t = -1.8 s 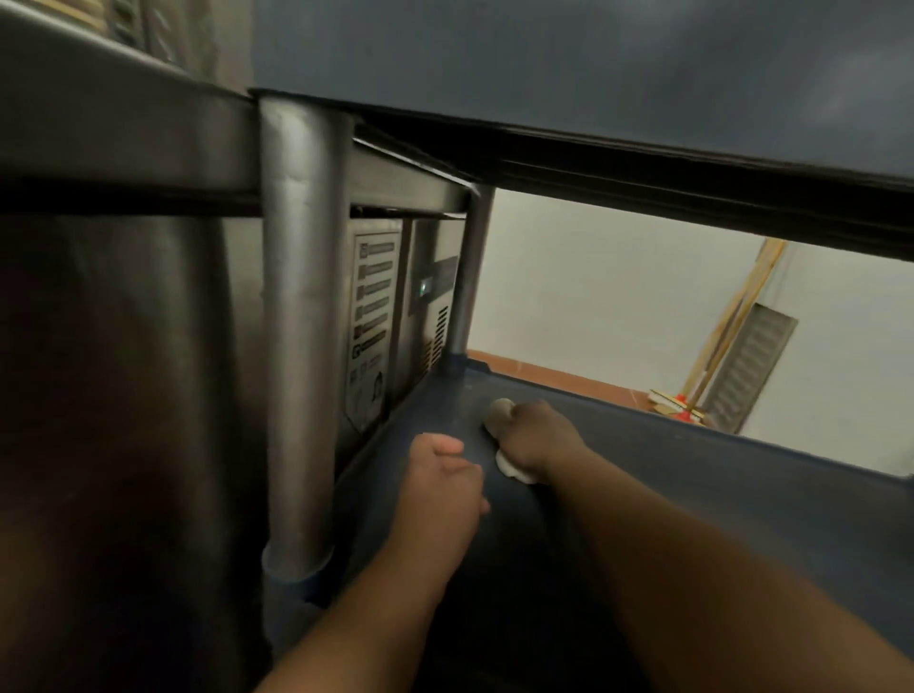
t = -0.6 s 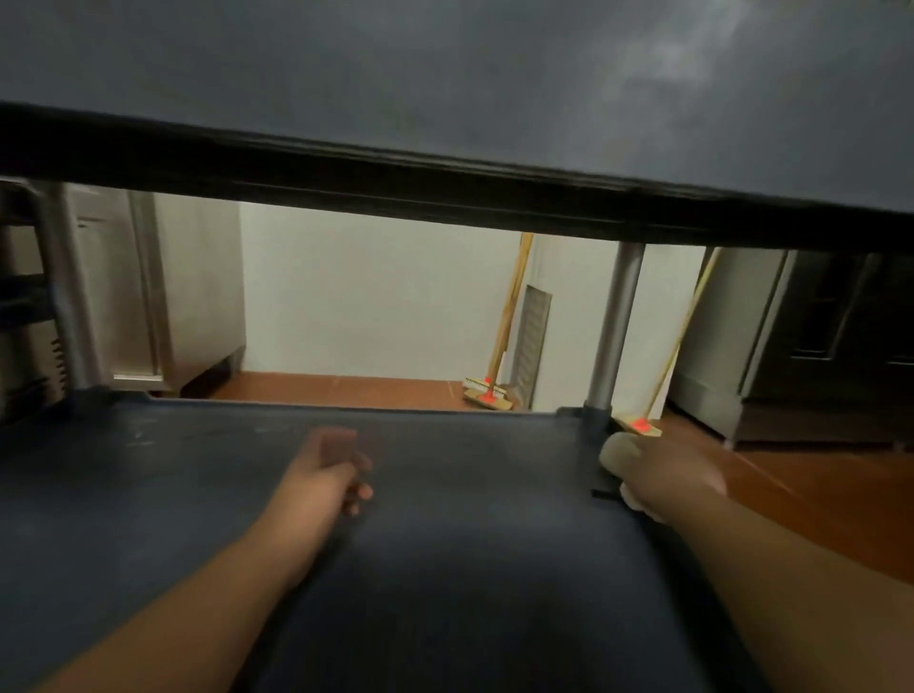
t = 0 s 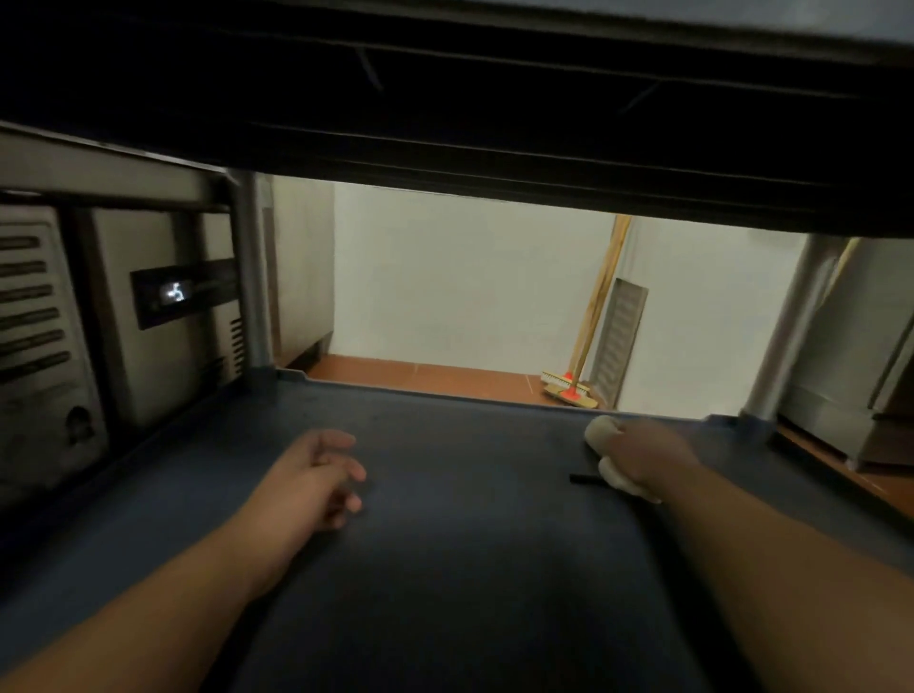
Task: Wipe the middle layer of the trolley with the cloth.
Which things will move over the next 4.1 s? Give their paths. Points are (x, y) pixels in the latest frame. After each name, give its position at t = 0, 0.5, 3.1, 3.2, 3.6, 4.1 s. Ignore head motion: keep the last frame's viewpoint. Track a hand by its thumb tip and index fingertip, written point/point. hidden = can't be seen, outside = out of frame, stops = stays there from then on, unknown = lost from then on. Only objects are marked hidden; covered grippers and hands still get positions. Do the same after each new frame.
white cleaning cloth: (610, 454) (207, 401) (354, 379) (428, 404) (755, 451) (744, 449)
left hand: (342, 480)/(357, 447) (183, 442)/(179, 406) unknown
right hand: (616, 450)/(624, 471) (216, 421)/(220, 436) (363, 388)/(357, 386) (426, 381)/(419, 379) (753, 431)/(755, 434) (741, 433)/(759, 454)

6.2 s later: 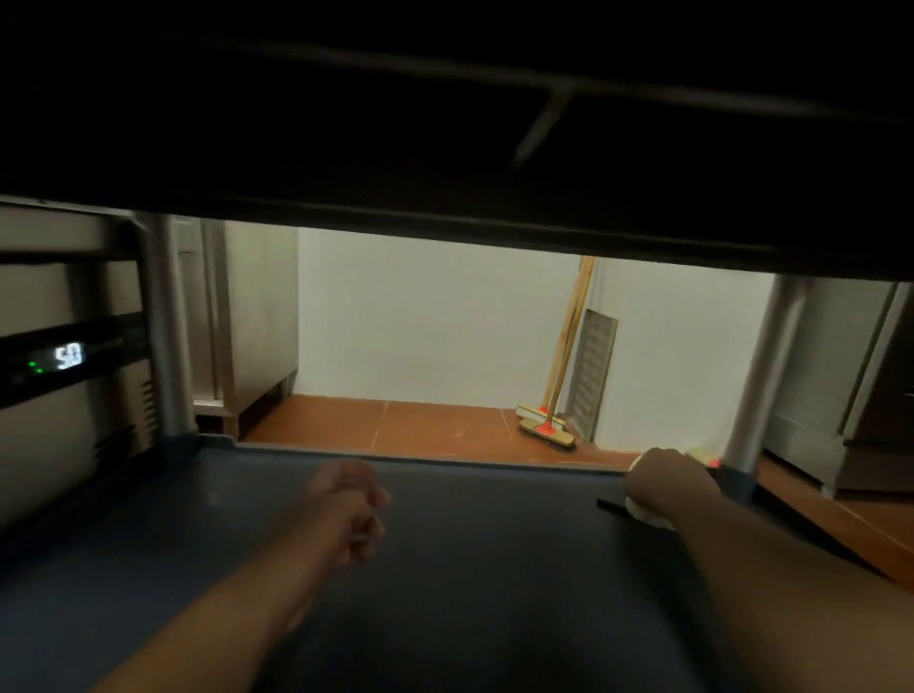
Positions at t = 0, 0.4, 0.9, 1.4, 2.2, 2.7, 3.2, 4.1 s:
white cleaning cloth: (641, 507) (517, 500) (274, 489) (301, 482) (316, 585) outside outside (171, 480)
left hand: (364, 514)/(380, 474) (305, 497)/(318, 460) (155, 487)/(171, 451) (192, 493)/(203, 463) outside outside outside outside
right hand: (661, 521)/(653, 513) (520, 501)/(527, 491) (267, 469)/(283, 470) (293, 471)/(308, 477) (320, 571)/(310, 525) outside outside (171, 484)/(157, 478)

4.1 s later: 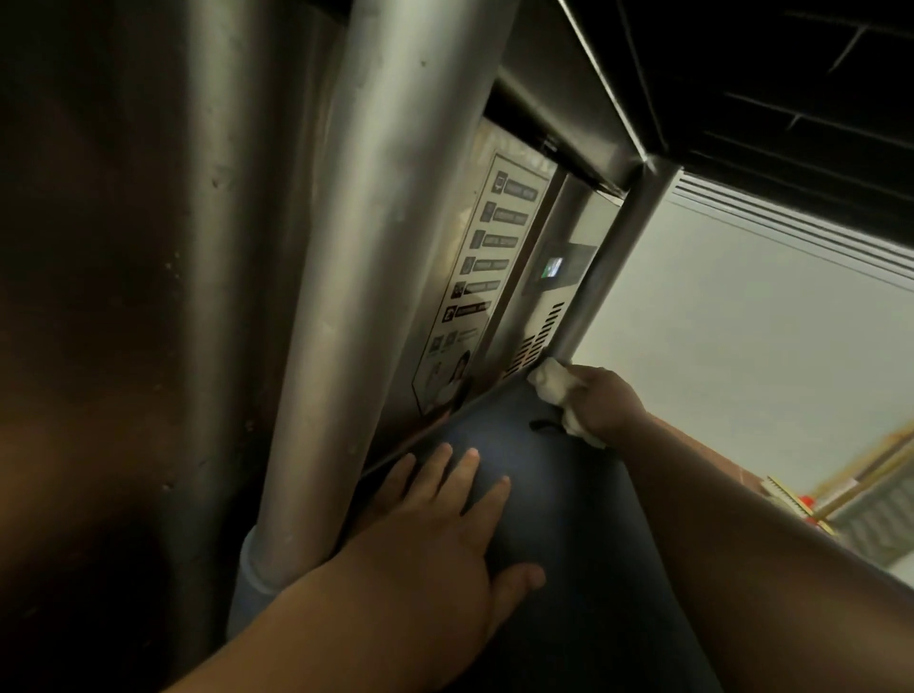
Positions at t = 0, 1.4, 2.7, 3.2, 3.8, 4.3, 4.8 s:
white cleaning cloth: (561, 396) (560, 394) outside outside hidden hidden outside
left hand: (543, 556)/(520, 453) (526, 491)/(505, 368) outside/(877, 589) outside unknown
right hand: (561, 399)/(550, 389) (558, 391)/(571, 392) outside/(836, 659) unknown

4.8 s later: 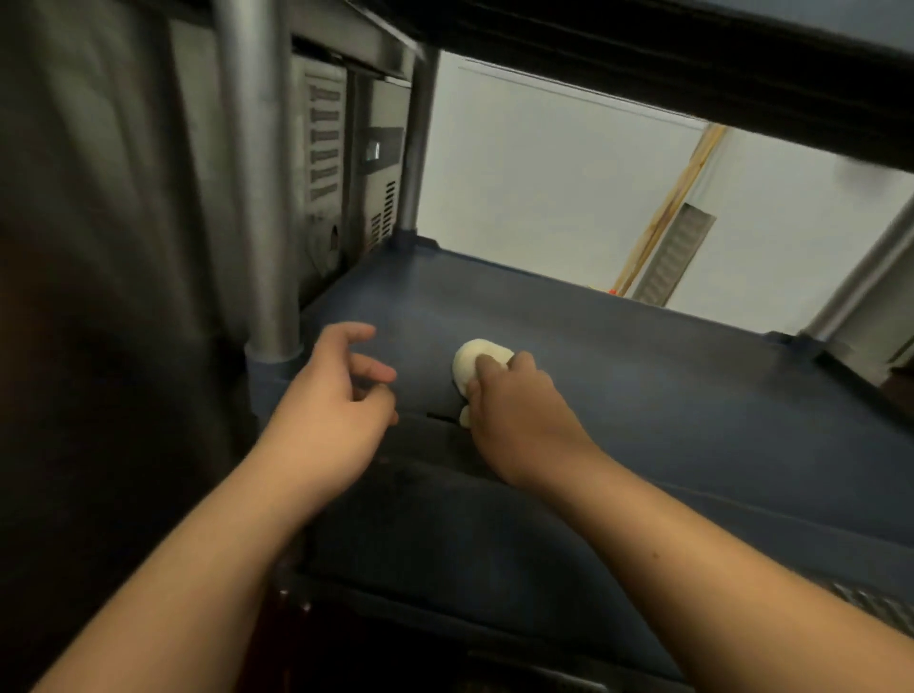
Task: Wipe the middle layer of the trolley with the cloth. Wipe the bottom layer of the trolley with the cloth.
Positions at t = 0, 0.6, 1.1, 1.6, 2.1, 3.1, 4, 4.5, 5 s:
white cleaning cloth: (476, 372) (331, 349) (587, 517) (690, 626) (795, 645) (768, 651) (648, 618) (454, 571) (344, 538)
left hand: (382, 387)/(378, 333) (280, 415)/(276, 350) (545, 536)/(564, 467) (619, 642)/(633, 598) (659, 660)/(657, 613) (633, 659)/(638, 613) (477, 589)/(485, 548) (364, 575)/(363, 539) (322, 583)/(317, 549)
right hand: (471, 387)/(484, 378) (347, 340)/(338, 318) (607, 571)/(585, 503) (712, 651)/(697, 602) (810, 679)/(799, 625) (781, 685)/(779, 640) (641, 650)/(653, 615) (445, 611)/(456, 567) (323, 598)/(345, 538)

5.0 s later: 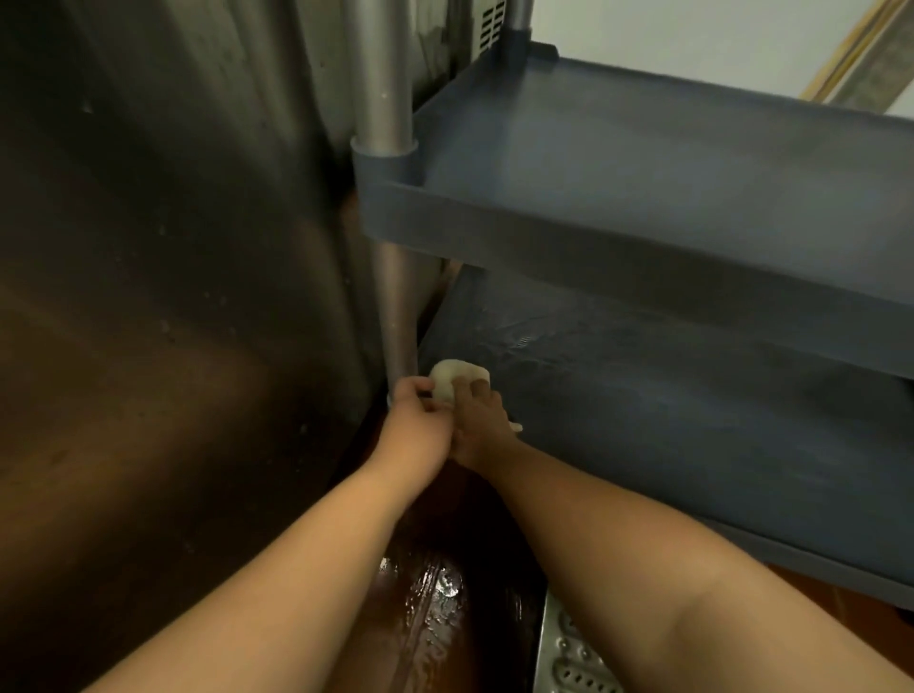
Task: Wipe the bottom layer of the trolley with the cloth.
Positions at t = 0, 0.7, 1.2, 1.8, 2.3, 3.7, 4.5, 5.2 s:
white cleaning cloth: (457, 380) (781, 478) outside outside (770, 447) (634, 410) outside (755, 416)
left hand: (444, 408)/(436, 379) (695, 451)/(685, 423) (728, 479)/(722, 448) (686, 463)/(686, 432) (575, 431)/(573, 402) (555, 429)/(551, 400) (684, 455)/(684, 428) (573, 416)/(572, 390)
right hand: (441, 429)/(458, 382) (788, 518)/(798, 477) outside outside (766, 458)/(769, 431) (640, 444)/(642, 388) outside (751, 430)/(753, 405)

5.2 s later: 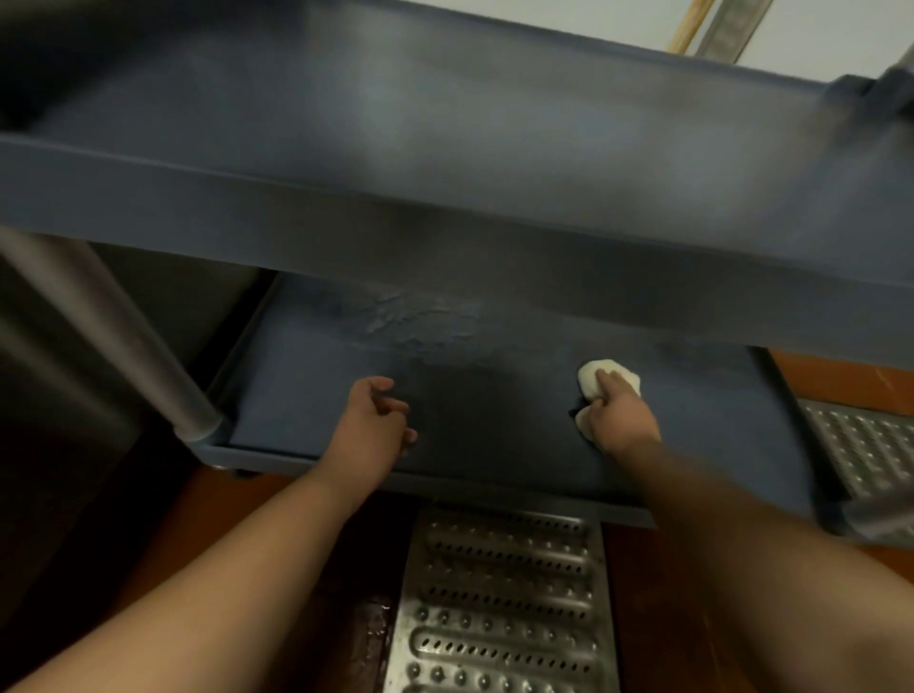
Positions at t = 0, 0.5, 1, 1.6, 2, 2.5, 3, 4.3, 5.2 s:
white cleaning cloth: (601, 387) (338, 355) (304, 362) (722, 415) (763, 419) (684, 398) (399, 345) (791, 450) (279, 393)
left hand: (392, 417)/(392, 386) (243, 441)/(243, 410) (241, 452)/(243, 419) (539, 436)/(541, 404) (555, 418)/(555, 391) (459, 413)/(463, 390) (280, 422)/(281, 393) (542, 429)/(550, 401) (193, 488)/(195, 455)
right hand: (597, 403)/(601, 376) (333, 381)/(338, 346) (313, 381)/(305, 346) (728, 451)/(715, 434) (762, 434)/(754, 403) (687, 402)/(687, 382) (395, 357)/(401, 333) (778, 475)/(775, 445) (264, 428)/(277, 376)

